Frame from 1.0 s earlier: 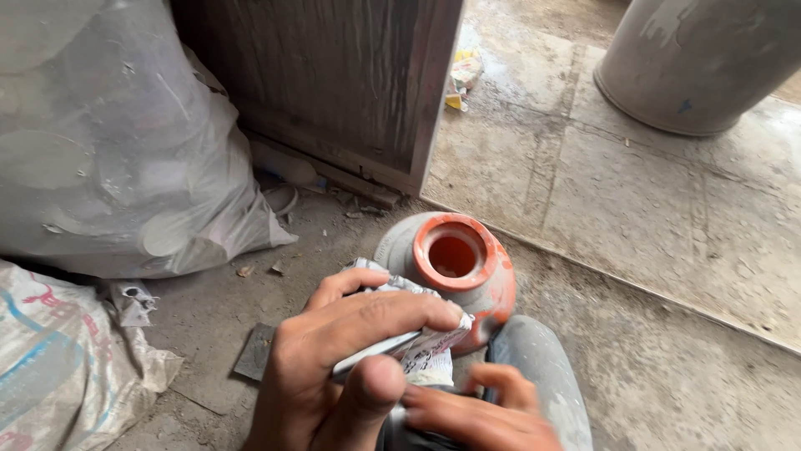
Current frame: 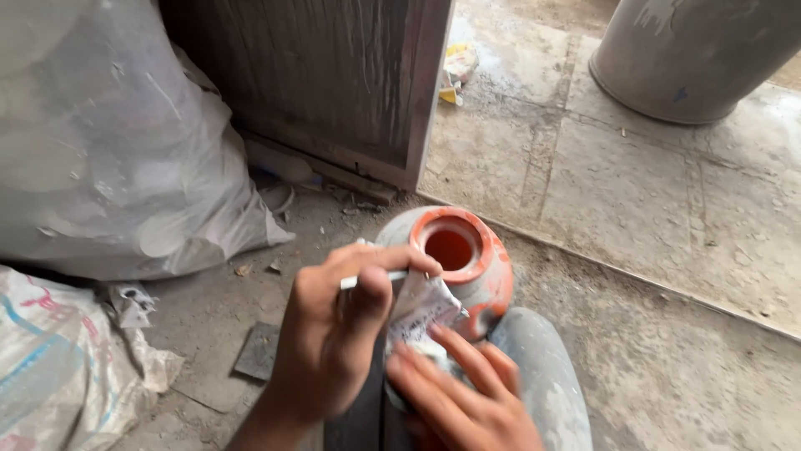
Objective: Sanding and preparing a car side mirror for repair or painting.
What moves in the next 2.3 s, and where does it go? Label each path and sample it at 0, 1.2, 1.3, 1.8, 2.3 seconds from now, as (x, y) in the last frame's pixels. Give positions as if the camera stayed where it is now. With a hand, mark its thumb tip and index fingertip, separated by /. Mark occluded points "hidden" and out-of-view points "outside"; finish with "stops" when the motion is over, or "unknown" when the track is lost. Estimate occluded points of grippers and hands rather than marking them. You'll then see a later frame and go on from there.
silver car side mirror with newspaper masking: (376, 395) (364, 366) (368, 372) (385, 367) (390, 369)
left hand: (377, 278)/(425, 270) (337, 213)/(386, 233) (352, 216)/(396, 236) (347, 216)/(390, 235) (335, 210)/(372, 233)

